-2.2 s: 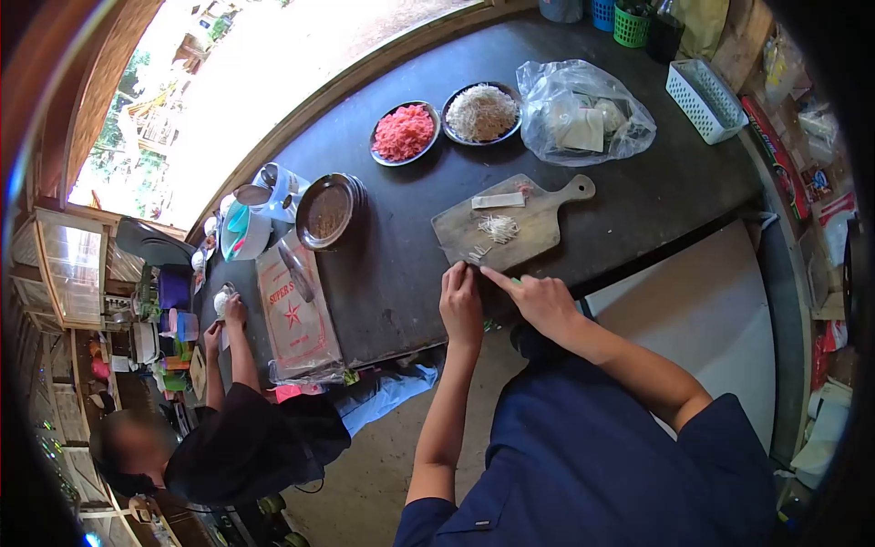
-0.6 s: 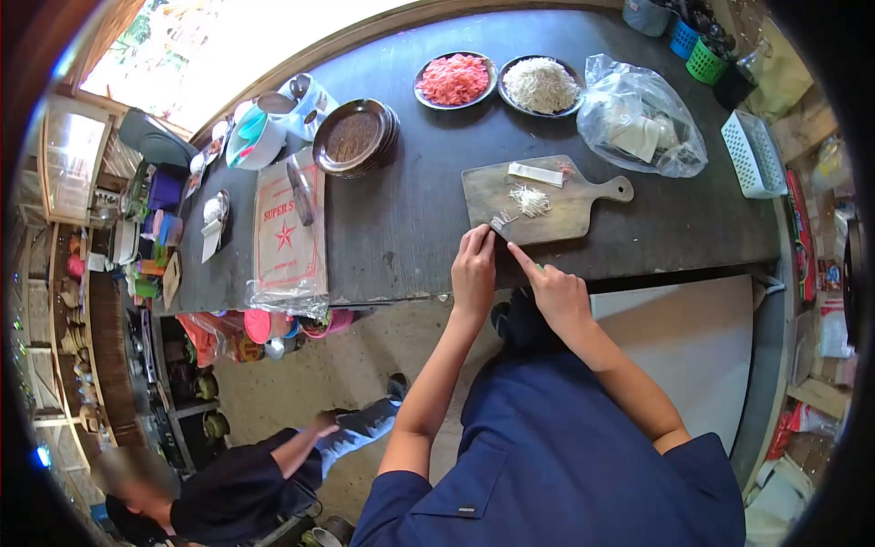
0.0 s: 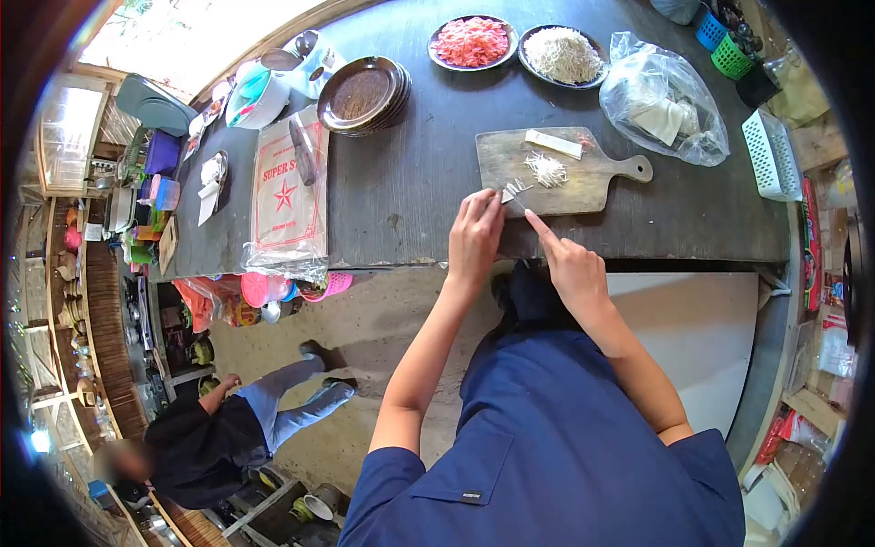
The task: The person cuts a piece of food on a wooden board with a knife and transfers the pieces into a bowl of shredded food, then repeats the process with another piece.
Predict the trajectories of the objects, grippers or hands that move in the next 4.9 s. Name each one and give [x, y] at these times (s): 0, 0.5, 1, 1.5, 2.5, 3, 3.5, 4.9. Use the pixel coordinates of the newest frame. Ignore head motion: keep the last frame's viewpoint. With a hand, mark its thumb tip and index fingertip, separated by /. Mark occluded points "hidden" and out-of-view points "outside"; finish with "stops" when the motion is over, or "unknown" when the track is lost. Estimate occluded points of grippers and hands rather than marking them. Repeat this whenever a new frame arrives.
green-handled knife: [528, 212] [542, 215] [542, 221] [551, 208] [534, 202] stops
left hand: [505, 214]/[500, 195] [510, 205]/[497, 183] [505, 201]/[494, 179] [496, 196]/[491, 184] [503, 197]/[503, 186] stops
right hand: [547, 245]/[530, 210] [554, 248]/[545, 217] [564, 256]/[552, 227] [577, 235]/[561, 214] [554, 232]/[543, 203] [551, 235]/[541, 207] [550, 250]/[540, 209] [533, 244]/[538, 210]

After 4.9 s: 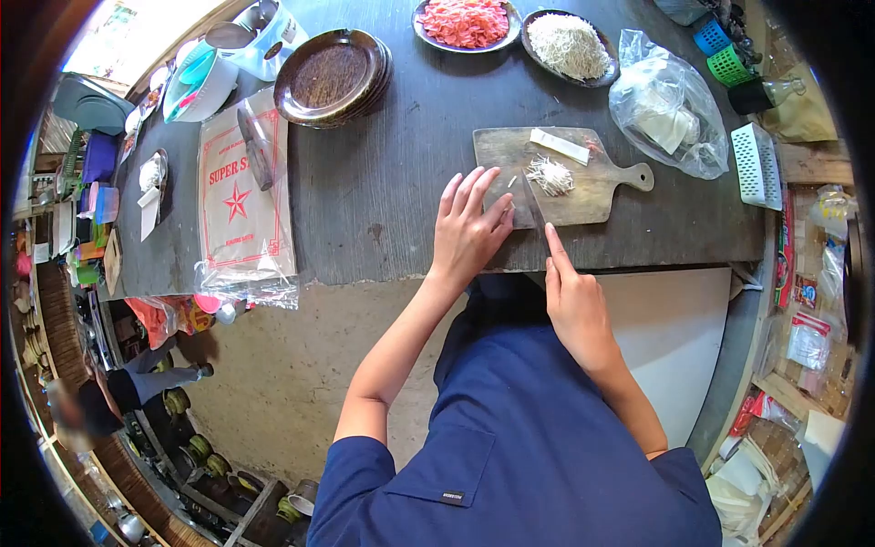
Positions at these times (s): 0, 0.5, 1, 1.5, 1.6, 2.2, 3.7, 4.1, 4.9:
green-handled knife: [543, 222] [538, 223] [540, 220] [541, 220] [540, 220] [541, 215] [556, 227] [559, 219] [538, 239]
left hand: [507, 214]/[506, 197] [510, 209]/[508, 189] [506, 206]/[509, 183] [506, 205]/[511, 183] [506, 206]/[511, 183] [491, 198]/[488, 175] [509, 209]/[496, 195] [505, 209]/[496, 198] [504, 220]/[501, 207]
right hand: [547, 265]/[550, 226] [547, 260]/[545, 223] [549, 257]/[548, 219] [550, 258]/[549, 222] [551, 258]/[548, 222] [554, 259]/[554, 218] [573, 263]/[567, 226] [565, 263]/[558, 228] [557, 286]/[544, 245]

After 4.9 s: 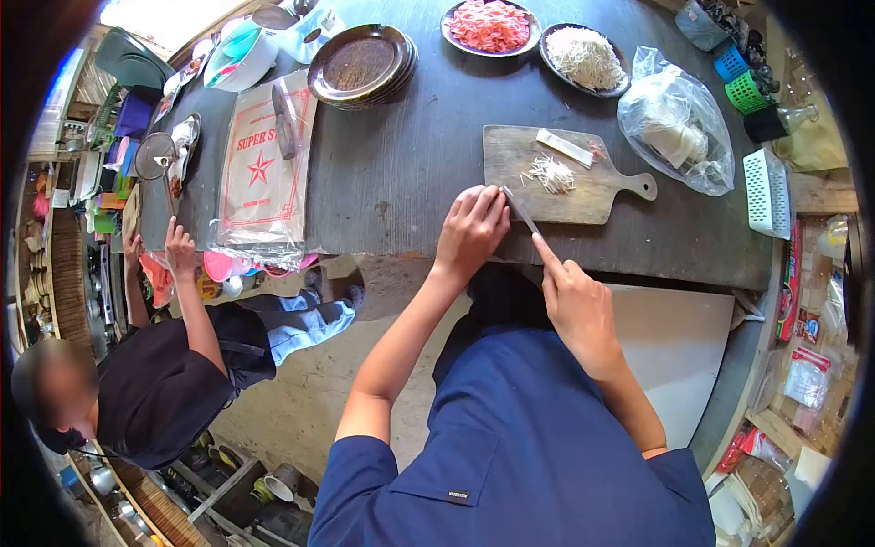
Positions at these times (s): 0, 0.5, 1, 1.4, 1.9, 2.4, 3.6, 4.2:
green-handled knife: [532, 228] [533, 230] [526, 222] [532, 207] [554, 229] [554, 242] [551, 237] [542, 230]
left hand: [504, 210]/[501, 197] [504, 212]/[501, 192] [504, 213]/[501, 194] [506, 212]/[503, 195] [520, 220]/[520, 203] stops
right hand: [547, 277]/[537, 234] [548, 276]/[539, 233] [543, 263]/[529, 224] [549, 236]/[537, 203] [569, 249]/[570, 242] [569, 256]/[569, 268] [567, 259]/[566, 265] [560, 252]/[563, 263]

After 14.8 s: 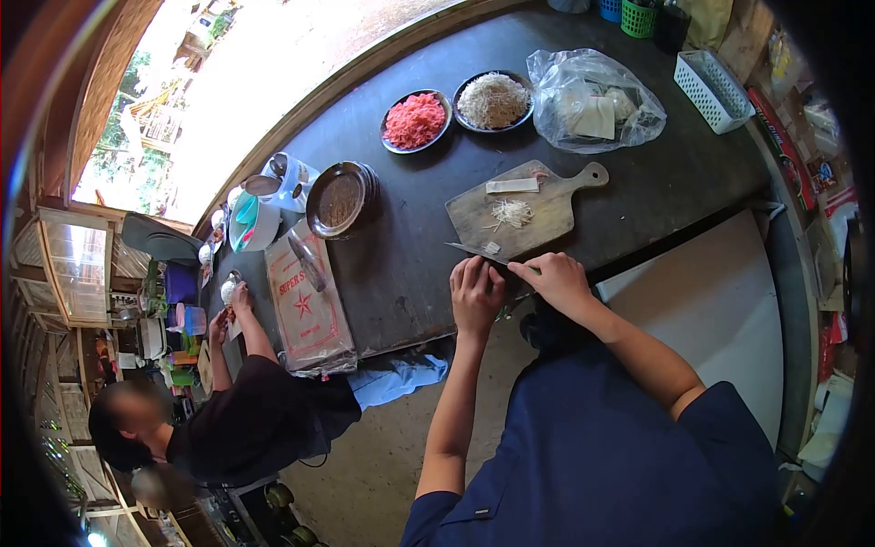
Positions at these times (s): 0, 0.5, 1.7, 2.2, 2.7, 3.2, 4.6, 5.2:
green-handled knife: [496, 260] [500, 260] [496, 260] [497, 256] [529, 232] [531, 236] [558, 226] [588, 221]
left hand: [492, 270]/[486, 261] [491, 271]/[486, 262] [490, 270]/[486, 263] [489, 271]/[485, 263] [462, 268]/[465, 263] [468, 266]/[467, 259] [520, 227]/[491, 207] [524, 231]/[496, 200]
right hand: [511, 266]/[524, 270] [515, 270]/[530, 271] [514, 267]/[529, 271] [511, 265]/[529, 275] [536, 235]/[547, 257] [539, 237]/[547, 257] [577, 240]/[585, 234] [605, 225]/[609, 231]

